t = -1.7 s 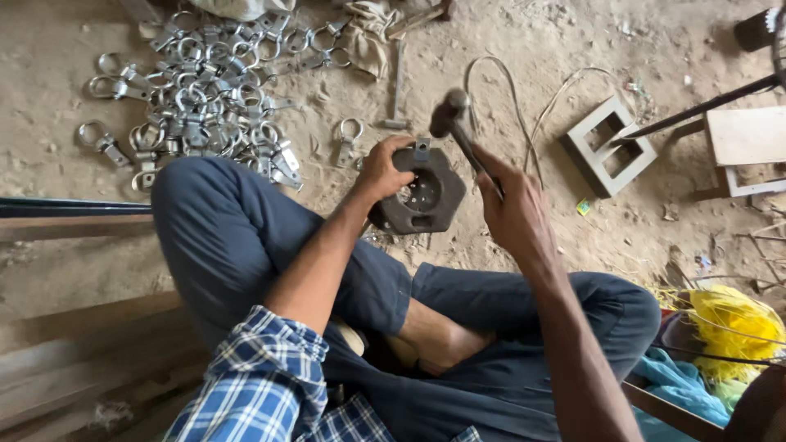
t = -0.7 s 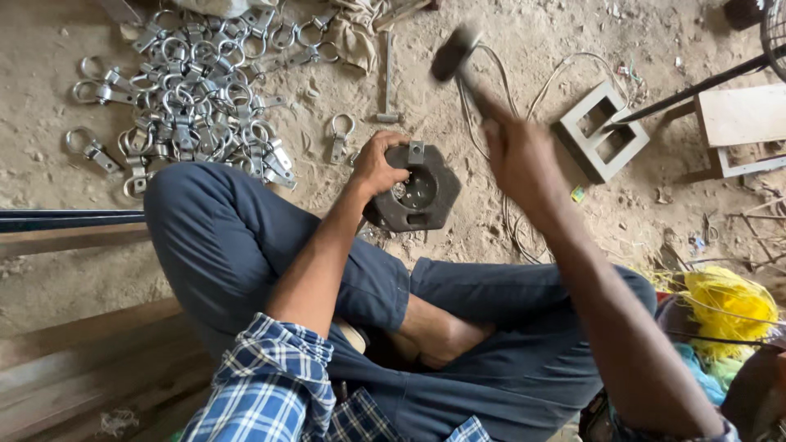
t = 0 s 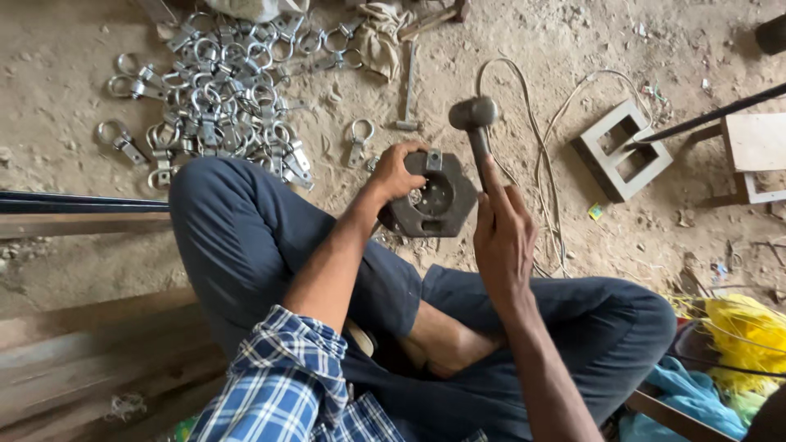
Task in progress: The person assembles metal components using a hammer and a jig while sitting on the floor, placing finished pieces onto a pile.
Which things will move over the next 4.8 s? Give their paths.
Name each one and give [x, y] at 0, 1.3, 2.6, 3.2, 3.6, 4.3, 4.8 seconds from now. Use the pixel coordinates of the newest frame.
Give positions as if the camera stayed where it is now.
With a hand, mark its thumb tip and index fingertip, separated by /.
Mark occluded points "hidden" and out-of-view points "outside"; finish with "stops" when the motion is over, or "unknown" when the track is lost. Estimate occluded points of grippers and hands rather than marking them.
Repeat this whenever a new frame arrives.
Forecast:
hammer with dark metal handle: [481, 147] [457, 176] [460, 173] [452, 168] [452, 165] [454, 170] [453, 173]
left hand: [422, 179]/[427, 151] [423, 182]/[431, 149] [422, 181]/[426, 152] [424, 179]/[423, 121] [422, 178]/[412, 114] stops
right hand: [486, 198]/[490, 160] [467, 216]/[468, 179] [471, 211]/[472, 176] [466, 207]/[463, 172] [467, 205]/[465, 170] [465, 209]/[462, 175] [463, 211]/[460, 173]

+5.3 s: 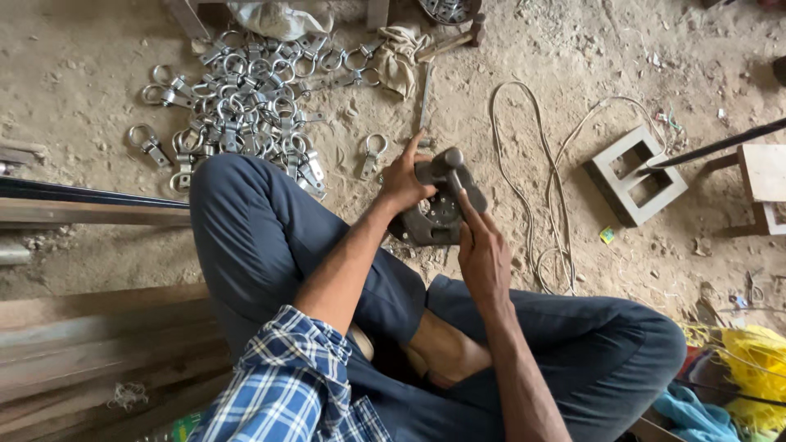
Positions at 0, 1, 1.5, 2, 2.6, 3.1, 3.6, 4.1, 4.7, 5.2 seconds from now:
hammer with dark metal handle: [457, 188] [476, 187] [485, 189] [491, 182] [466, 179] [453, 187] [496, 168] [493, 171] [504, 183] [460, 217]
small metal plate with hole: hidden [428, 160] [424, 147] [432, 159] [437, 168] [437, 165] [437, 162] [440, 162] [418, 150] [433, 133]
left hand: [432, 189]/[422, 128] [437, 169]/[431, 149] [413, 151]/[425, 135] [429, 179]/[432, 149] [426, 183]/[422, 127] [428, 186]/[417, 129] [430, 181]/[420, 124] [430, 181]/[428, 128] [434, 158]/[427, 140] [416, 138]/[426, 130]
right hand: [467, 222]/[465, 190] [476, 218]/[485, 188] [481, 218]/[492, 188] [484, 212]/[492, 182] [472, 217]/[471, 181] [467, 220]/[466, 185] [486, 212]/[497, 178] [484, 213]/[488, 180] [488, 212]/[499, 182] [459, 250]/[466, 206]

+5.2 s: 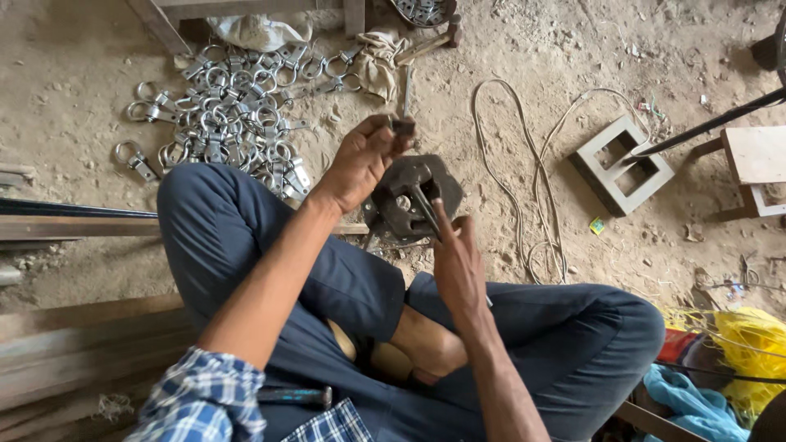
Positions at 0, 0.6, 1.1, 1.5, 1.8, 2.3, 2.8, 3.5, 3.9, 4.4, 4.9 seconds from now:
hammer with dark metal handle: [426, 207] [416, 176] [416, 176] [416, 176] [416, 176] [416, 176] [416, 176] [416, 176] [428, 192] [414, 197] [415, 194]
small metal plate with hole: [402, 126] [434, 203] [440, 205] [443, 187] [369, 167] [409, 169] [422, 170] hidden hidden hidden hidden
left hand: [384, 132]/[396, 123] [429, 200]/[425, 201] [430, 202]/[432, 199] [425, 182]/[426, 175] [379, 163]/[380, 157] [408, 177]/[409, 162] [410, 169]/[409, 149] [396, 163]/[382, 151] [416, 187]/[394, 154] [416, 189]/[399, 153] [416, 189]/[400, 154]
right hand: [440, 243]/[444, 199] [429, 223]/[450, 193] [440, 212]/[441, 209] [464, 201]/[465, 194] [465, 164]/[464, 166] [464, 190]/[451, 163] [431, 177]/[428, 183] [429, 194]/[443, 161] [431, 237]/[439, 196] [425, 236]/[432, 193] [426, 234]/[432, 193]

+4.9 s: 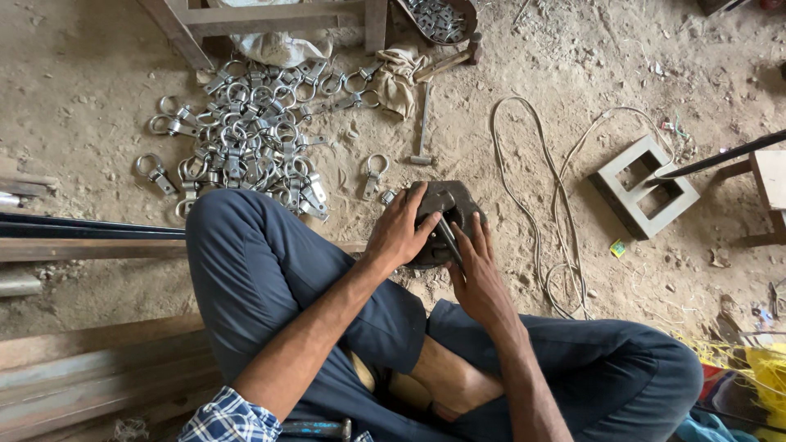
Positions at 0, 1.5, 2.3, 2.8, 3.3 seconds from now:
hammer with dark metal handle: [448, 237] [459, 241] [509, 227] [512, 241] [485, 273]
hexagonal iron jig block: [441, 223] [444, 218] [446, 220] [441, 226] [425, 225]
left hand: [437, 215]/[420, 180] [423, 237]/[398, 177] [418, 222]/[395, 189] [412, 215]/[389, 191] [396, 214]/[376, 198]
right hand: [448, 262]/[454, 221] [476, 266]/[476, 240] [523, 248]/[522, 226] [513, 257]/[515, 234] [483, 284]/[486, 269]

